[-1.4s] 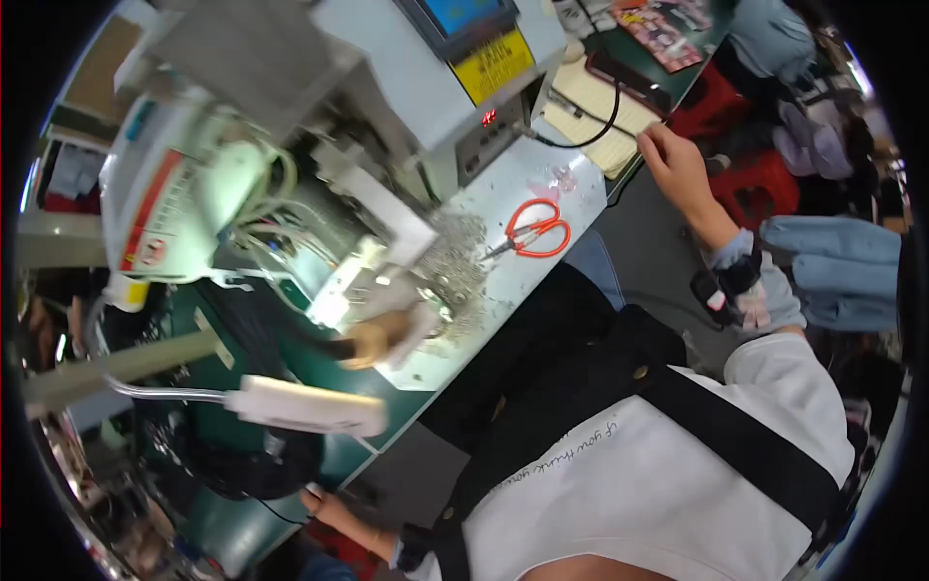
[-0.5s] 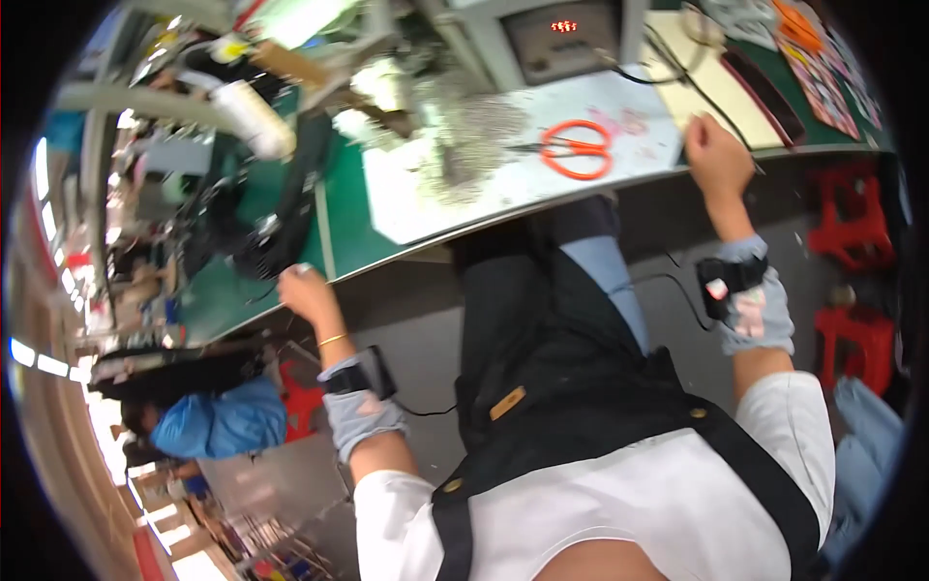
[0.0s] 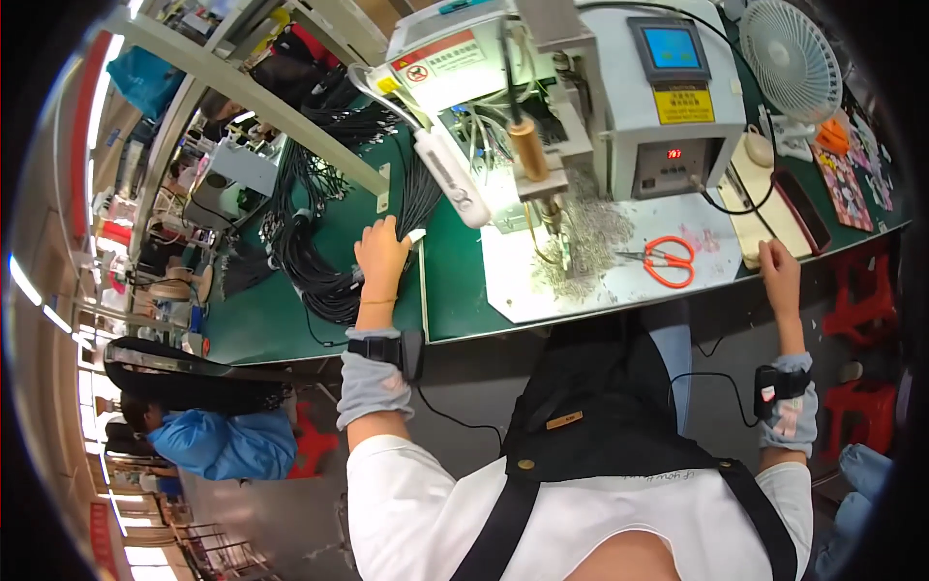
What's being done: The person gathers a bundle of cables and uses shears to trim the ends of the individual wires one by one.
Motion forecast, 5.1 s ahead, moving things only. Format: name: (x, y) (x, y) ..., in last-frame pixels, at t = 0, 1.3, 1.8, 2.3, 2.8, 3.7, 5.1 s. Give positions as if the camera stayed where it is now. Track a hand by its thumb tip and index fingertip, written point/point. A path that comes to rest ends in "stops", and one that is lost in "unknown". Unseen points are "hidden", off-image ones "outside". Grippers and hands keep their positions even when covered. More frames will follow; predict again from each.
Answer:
bundle of black cables: (341, 290) (281, 277) (280, 354) (297, 392) (347, 378) (367, 354) (434, 363)
left hand: (406, 238)/(390, 226) (265, 300)/(285, 290) (215, 324)/(223, 311) (211, 402)/(213, 392) (314, 352)/(314, 331) (385, 358)/(386, 329) (467, 372)/(481, 354)
right hand: (761, 243)/(766, 256) (419, 337)/(404, 307) (401, 350)/(390, 325) (402, 311)/(411, 292) (398, 408)/(402, 414) (407, 375)/(405, 380) (514, 364)/(494, 318)

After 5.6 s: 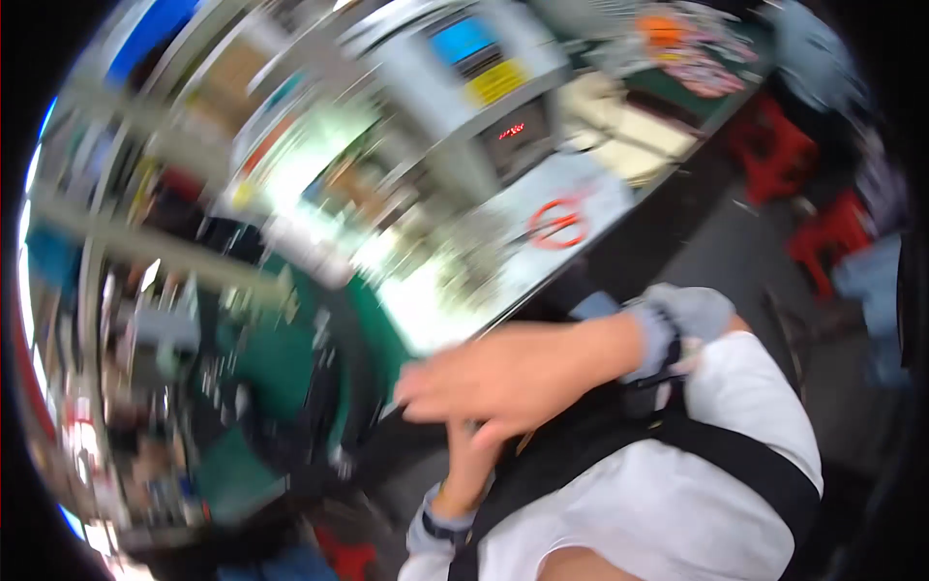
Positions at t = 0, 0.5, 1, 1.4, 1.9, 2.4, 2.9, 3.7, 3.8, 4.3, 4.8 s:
bundle of black cables: (385, 443) (492, 367) (470, 354) (448, 335) (416, 357) (460, 374) (431, 370) (445, 379) (434, 372) (427, 372) (447, 372)
orange-handled shears: (549, 227) (528, 238) (512, 250) (543, 239) (558, 241) (512, 332) (498, 346) (505, 347) (505, 342) (513, 377) (495, 372)
left hand: (495, 398)/(486, 381) (500, 375)/(498, 355) (494, 352)/(486, 334) (476, 331)/(475, 323) (446, 343)/(449, 337) (483, 355)/(476, 348) (462, 359)/(457, 354) (468, 353)/(456, 348) (467, 354)/(455, 351) (462, 356)/(447, 350) (468, 351)/(452, 342)
right hand: (475, 453)/(416, 413) (555, 234)/(544, 239) (538, 237)/(537, 236) (553, 216)/(548, 210) (564, 234)/(552, 221) (483, 328)/(491, 325) (472, 346)/(478, 346) (490, 345)/(482, 338) (487, 342)/(480, 335) (480, 346)/(473, 336) (475, 340)/(472, 329)

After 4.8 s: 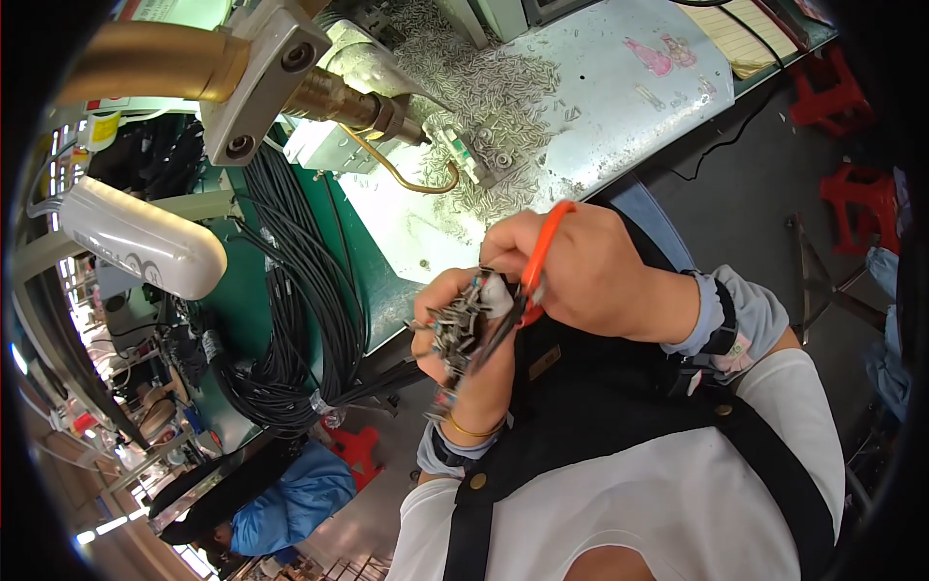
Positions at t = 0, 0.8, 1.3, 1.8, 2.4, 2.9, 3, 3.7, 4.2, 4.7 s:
bundle of black cables: (462, 322) (415, 311) (422, 263) (407, 226) (406, 203) (400, 202) (400, 205) (420, 237) (430, 295) (422, 295)
orange-handled shears: (525, 295) (529, 275) (536, 266) (532, 137) (490, 125) (481, 122) (481, 123) (499, 138) (522, 212) (535, 294)
left hand: (495, 283)/(469, 271) (471, 291)/(454, 270) (467, 253)/(453, 238) (452, 214)/(451, 202) (434, 186)/(435, 177) (433, 182)/(435, 172) (435, 183)/(437, 174) (429, 194)/(441, 185) (487, 274)/(473, 263) (473, 281)/(466, 267)
right hand: (508, 267)/(505, 254) (521, 310)/(561, 276) (521, 286)/(556, 281) (503, 156)/(525, 182) (471, 143)/(493, 156) (462, 148)/(480, 156) (463, 150)/(478, 156) (475, 162)/(487, 166) (504, 254)/(518, 257) (514, 267)/(502, 247)

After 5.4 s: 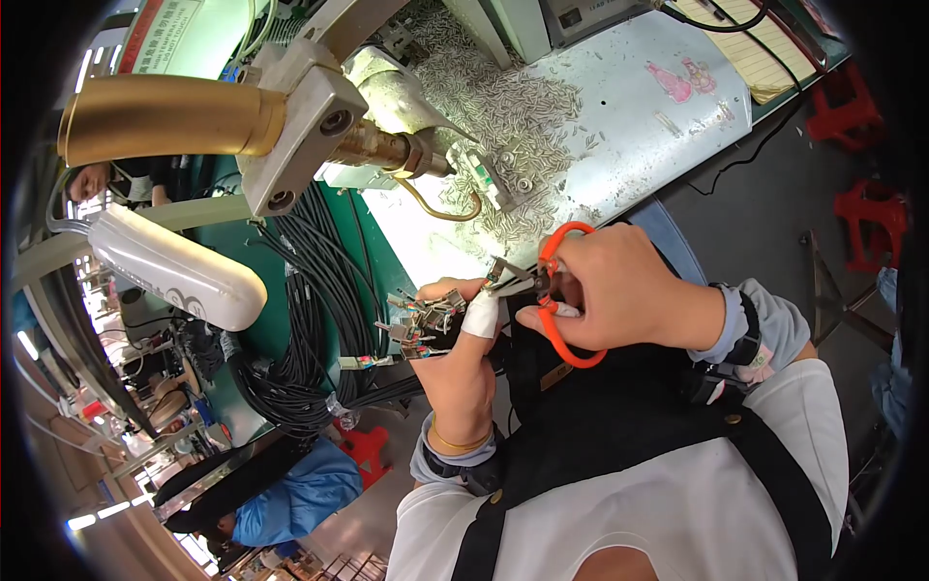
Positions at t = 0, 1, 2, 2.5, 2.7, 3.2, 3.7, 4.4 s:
bundle of black cables: (436, 322) (424, 226) (447, 302) (467, 323) (465, 321) (452, 303) (456, 310) (486, 328)
orange-handled shears: (546, 285) (504, 150) (524, 267) (560, 243) (566, 279) (564, 319) (544, 316) (537, 282)
left hand: (487, 303)/(471, 290) (455, 204)/(459, 192) (507, 280)/(495, 259) (525, 305)/(508, 286) (513, 301)/(495, 287) (503, 303)/(490, 284) (510, 292)/(492, 284) (518, 287)/(503, 281)
right hand: (539, 308)/(568, 279) (488, 174)/(514, 181) (531, 256)/(522, 238) (550, 275)/(545, 263) (547, 268)/(557, 261) (530, 286)/(524, 274) (544, 288)/(529, 264) (541, 277)/(528, 259)

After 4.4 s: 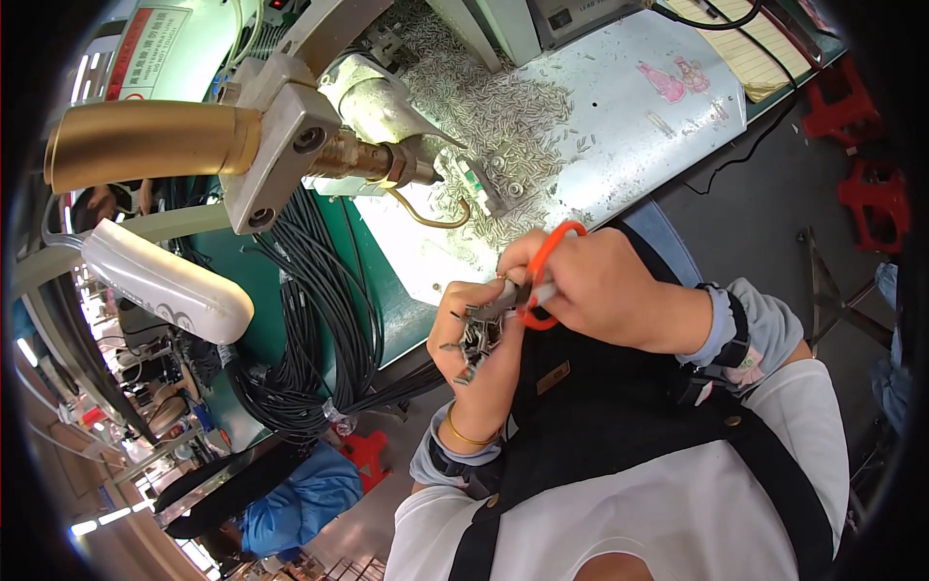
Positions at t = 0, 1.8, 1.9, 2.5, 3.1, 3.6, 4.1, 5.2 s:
bundle of black cables: (479, 334) (417, 231) (416, 229) (411, 232) (439, 316) (433, 304) (445, 312) (429, 305)
orange-handled shears: (530, 288) (493, 150) (491, 152) (495, 154) (532, 239) (542, 322) (558, 325) (538, 287)
left hand: (511, 293)/(495, 287) (445, 208)/(446, 197) (443, 210)/(446, 198) (444, 216)/(451, 201) (497, 291)/(480, 281) (489, 298)/(476, 283) (502, 300)/(484, 290) (471, 284)/(458, 274)
right hand: (533, 282)/(520, 265) (483, 178)/(499, 184) (484, 179)/(499, 184) (482, 185)/(495, 181) (517, 281)/(526, 269) (536, 289)/(513, 271) (545, 289)/(520, 271) (528, 304)/(562, 292)

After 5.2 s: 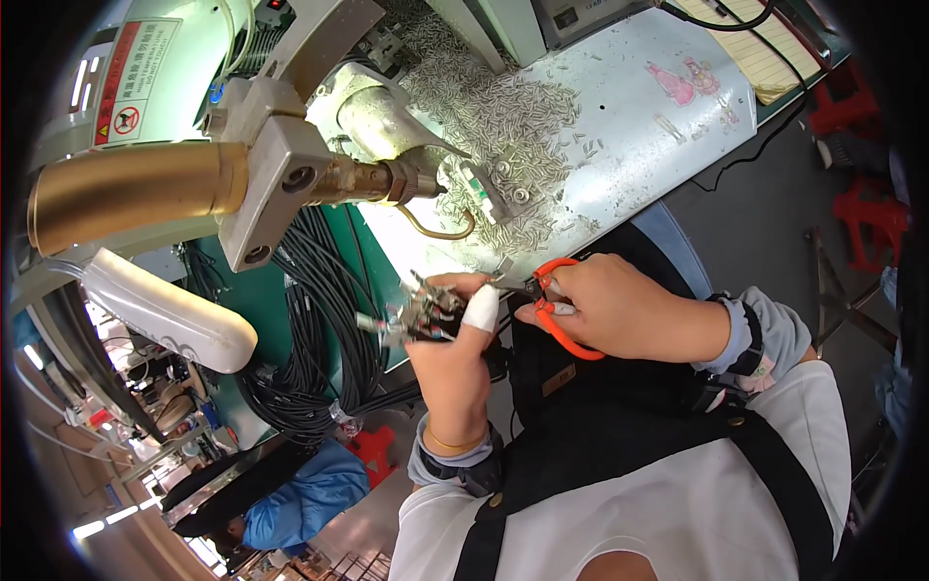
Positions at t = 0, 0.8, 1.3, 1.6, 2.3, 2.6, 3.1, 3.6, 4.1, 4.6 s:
bundle of black cables: (433, 315) (423, 241) (415, 244) (407, 298) (439, 330) (447, 315) (443, 321) (437, 326) (430, 305) (419, 238)
orange-handled shears: (543, 295) (499, 154) (504, 161) (569, 181) (541, 245) (540, 305) (543, 336) (560, 271) (539, 295) (496, 153)
left hand: (475, 293)/(462, 283) (452, 227)/(457, 205) (450, 226)/(453, 206) (445, 271)/(449, 249) (504, 308)/(489, 297) (497, 315)/(483, 299) (501, 307)/(490, 297) (492, 315)/(479, 297) (476, 288)/(464, 273) (452, 215)/(453, 206)
right hand: (532, 312)/(566, 300) (479, 188)/(502, 191) (488, 191)/(504, 195) (538, 220)/(545, 210) (523, 271)/(545, 284) (516, 305)/(519, 297) (539, 294)/(517, 286) (526, 304)/(543, 289) (529, 313)/(570, 307) (490, 187)/(504, 193)

